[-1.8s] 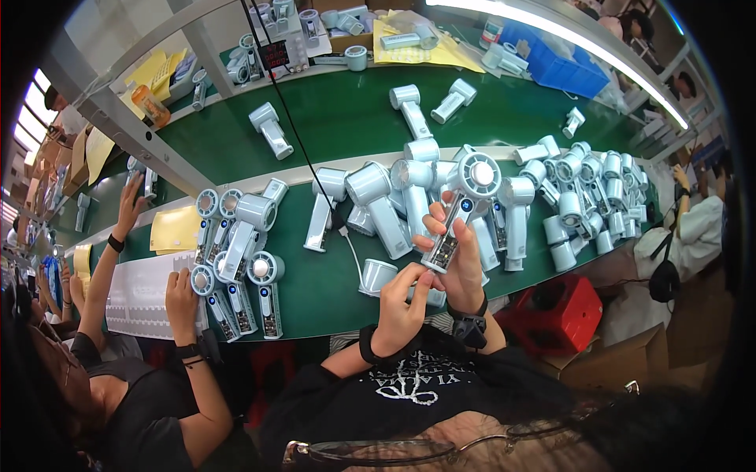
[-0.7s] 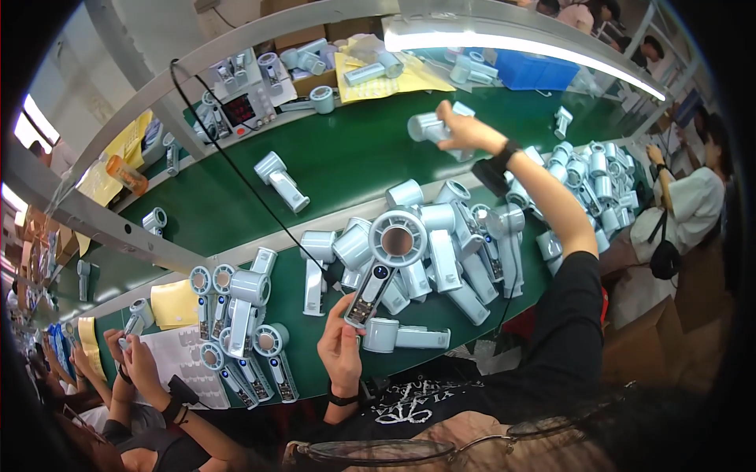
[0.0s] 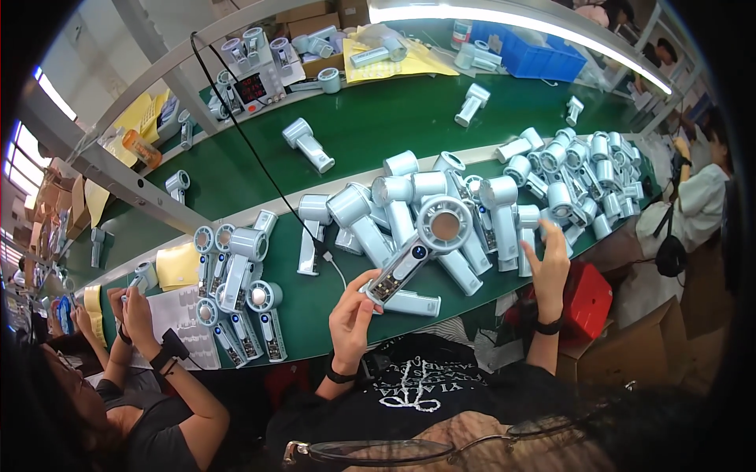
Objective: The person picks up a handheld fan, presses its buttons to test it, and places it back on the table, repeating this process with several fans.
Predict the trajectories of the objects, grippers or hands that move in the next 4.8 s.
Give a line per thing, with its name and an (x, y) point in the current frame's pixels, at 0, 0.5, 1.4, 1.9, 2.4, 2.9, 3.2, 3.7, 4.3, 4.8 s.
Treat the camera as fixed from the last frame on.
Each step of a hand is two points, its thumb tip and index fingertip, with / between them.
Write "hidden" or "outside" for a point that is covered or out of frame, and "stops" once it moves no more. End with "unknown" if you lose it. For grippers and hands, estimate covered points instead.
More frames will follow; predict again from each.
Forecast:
light blue handheld fan: (419, 250) (620, 293) (535, 146) (420, 111) (442, 109) stops
light blue handheld fan: (307, 144) (307, 144) (307, 144) (307, 144) (333, 121) (345, 203) (385, 249) (404, 238) (414, 239) (418, 271)
white charging cable: (339, 274) (331, 272) (330, 263) (326, 259) (325, 261) (337, 275) (341, 277) (341, 280) (338, 277) (336, 275)
left hand: (367, 299)/(378, 309) (353, 305)/(359, 315) (339, 287)/(346, 295) (329, 281)/(336, 285) (331, 287)/(338, 289) (389, 295)/(396, 297) (415, 291)/(417, 292) (400, 280)/(405, 284) (391, 291)/(393, 294) (384, 306)/(385, 313)
right hand: (514, 251)/(541, 219) (613, 293)/(621, 211) (534, 123)/(496, 117) (415, 110)/(434, 96) (369, 134)/(367, 111) (405, 226)/(382, 202) (431, 233)/(396, 207) (407, 243)/(403, 206) (397, 270)/(408, 209) (435, 286)/(448, 191)

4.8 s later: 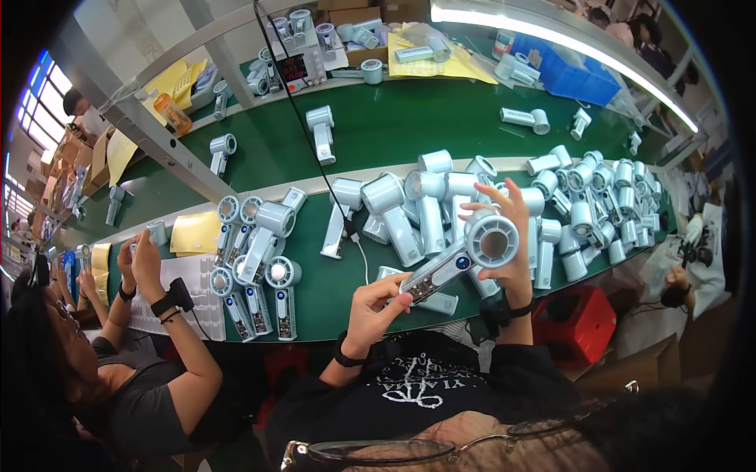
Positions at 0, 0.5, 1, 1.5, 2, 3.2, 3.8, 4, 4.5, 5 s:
light blue handheld fan: (464, 258) (467, 263) (568, 248) (609, 241) (451, 121) (547, 105) stops
light blue handheld fan: (320, 133) (320, 133) (320, 133) (320, 133) (320, 133) (454, 185) (462, 210) (473, 211) (486, 234) (475, 260)
white charging cable: (364, 260) (364, 254) (354, 263) (356, 247) (356, 260) (368, 260) stops
left hand: (407, 296)/(406, 304) (399, 280)/(408, 292) (348, 283)/(356, 295) (357, 270)/(364, 278) (341, 273)/(349, 284) (426, 283)/(431, 286) (430, 271)/(429, 270) (423, 274)/(423, 275) (417, 293)/(418, 293) (400, 294)/(407, 298)
right hand: (462, 282)/(485, 194) (462, 286)/(508, 229) (653, 261)/(633, 198) (607, 212)/(604, 146) (449, 105)/(466, 87) (457, 213)/(436, 200) (457, 230)/(441, 214) (444, 240)/(452, 214) (496, 267)/(487, 195) (486, 299)/(514, 222)

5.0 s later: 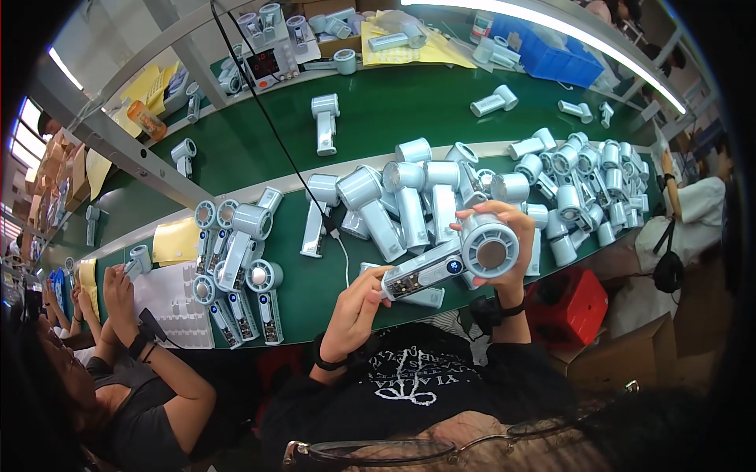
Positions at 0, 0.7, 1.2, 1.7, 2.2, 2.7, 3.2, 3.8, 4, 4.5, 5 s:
light blue handheld fan: (457, 261) (463, 285) (589, 243) (523, 94) (444, 96) (535, 92) stops
light blue handheld fan: (325, 123) (325, 123) (325, 123) (325, 123) (325, 123) (364, 79) (370, 168) (398, 229) (404, 227) (415, 233) (420, 246)
left hand: (383, 291)/(391, 295) (355, 286)/(360, 295) (325, 264)/(336, 273) (325, 262)/(337, 266) (317, 262)/(328, 267) (321, 269)/(333, 273) (370, 284)/(381, 289) (398, 286)/(401, 285) (393, 284)/(396, 285) (387, 285)/(389, 285) (378, 295)/(382, 294)
right hand: (473, 293)/(499, 211) (497, 308)/(557, 249) (636, 276)/(626, 189) (522, 100)/(493, 103) (441, 95)/(462, 88) (397, 114)/(408, 93) (429, 169)/(418, 172) (422, 232)/(392, 218) (421, 232)/(389, 220) (408, 252)/(400, 221) (424, 265)/(400, 202)

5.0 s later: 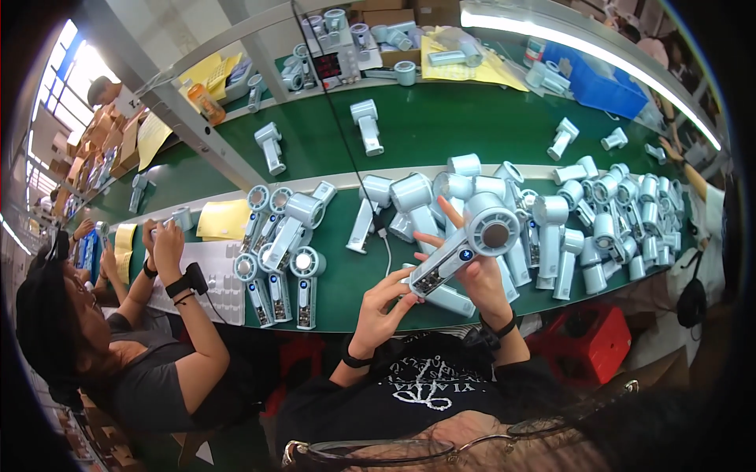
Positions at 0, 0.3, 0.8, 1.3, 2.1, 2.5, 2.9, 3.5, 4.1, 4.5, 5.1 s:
light blue handheld fan: (467, 245) (469, 248) (465, 270) (604, 256) (400, 111) (518, 110) stops
light blue handheld fan: (367, 126) (367, 126) (367, 126) (367, 126) (430, 122) (442, 121) (459, 103) (495, 223) (472, 223) (476, 223) (471, 259)
white charging cable: (389, 256) (391, 255) (385, 257) (373, 259) (383, 248) (378, 250) (380, 248) (392, 266) (391, 257) stops
left hand: (417, 295)/(421, 295) (416, 301)/(417, 302) (406, 298)/(409, 308) (352, 277)/(361, 287) (374, 265)/(379, 271) (368, 267)/(373, 271) (378, 273)/(385, 276) (461, 297)/(464, 298) (448, 282)/(446, 281) (435, 285)/(433, 286) (410, 297)/(415, 305)
right hand: (466, 268)/(451, 209) (496, 259)/(484, 203) (470, 297)/(500, 226) (615, 273)/(678, 252) (398, 118)/(401, 90) (442, 131)/(458, 131) (459, 113)/(472, 112) (496, 249)/(476, 227) (471, 244)/(453, 225) (446, 255)/(458, 224) (486, 279)/(507, 210)

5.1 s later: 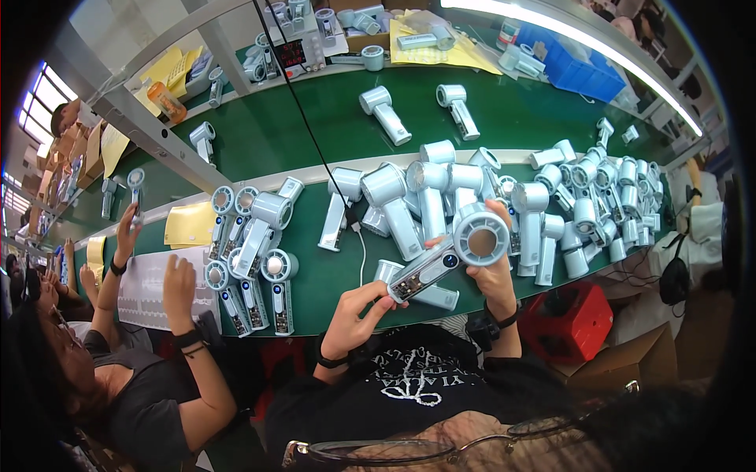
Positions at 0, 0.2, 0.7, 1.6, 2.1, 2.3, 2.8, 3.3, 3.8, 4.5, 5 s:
light blue handheld fan: (450, 256) (451, 265) (452, 270) (403, 100) (386, 94) stops
light blue handheld fan: (385, 114) (385, 114) (385, 114) (385, 114) (385, 114) (426, 80) (442, 99) (460, 189) (481, 200) (486, 207) (486, 213)
left hand: (388, 297)/(394, 303) (385, 299)/(389, 307) (361, 283)/(366, 301) (339, 268)/(347, 285) (339, 267)/(347, 282) (346, 265)/(354, 280) (371, 279)/(377, 293) (423, 286)/(423, 286) (448, 281)/(447, 278) (435, 269)/(437, 270) (431, 270)/(435, 275)
right hand: (467, 276)/(485, 201) (464, 281)/(499, 203) (453, 290)/(488, 229) (408, 88)/(435, 59) (437, 107)/(453, 85) (456, 131)/(463, 118) (464, 156)/(472, 114) (465, 225)/(457, 198) (490, 223)/(459, 216) (472, 240)/(471, 212) (461, 249)/(471, 217)

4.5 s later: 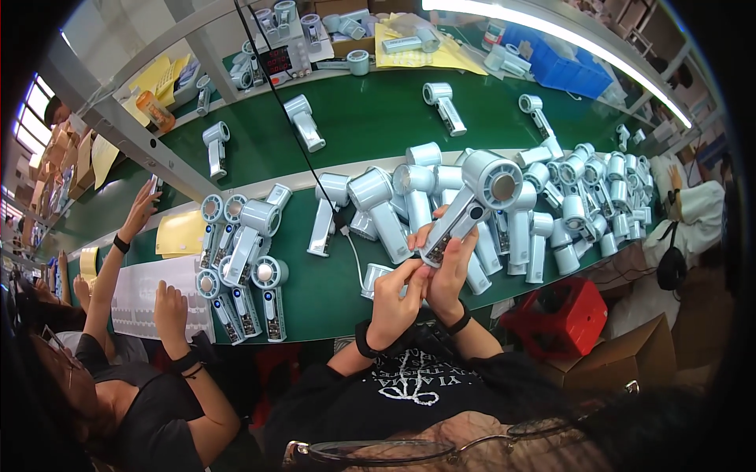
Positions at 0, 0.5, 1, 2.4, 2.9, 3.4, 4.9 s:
light blue handheld fan: (472, 206) (478, 211) (458, 257) (605, 266) (384, 83) (398, 97) hidden
light blue handheld fan: (305, 122) (305, 122) (305, 122) (305, 122) (305, 122) (305, 122) (459, 84)
white charging cable: (357, 258) (358, 256) (353, 254) (340, 260) (342, 254) (341, 256) (342, 263)
left hand: (425, 269)/(426, 271) (421, 271)/(424, 276) (388, 294)/(389, 305) (316, 275)/(328, 290) (324, 265)/(334, 281) (321, 268)/(331, 285) (312, 286)/(324, 303)
right hand: (460, 240)/(458, 212) (449, 250)/(458, 217) (485, 279)/(494, 206) (611, 270)/(624, 176) (383, 89)/(390, 57) (392, 111)/(407, 84) (444, 121)/(440, 104)

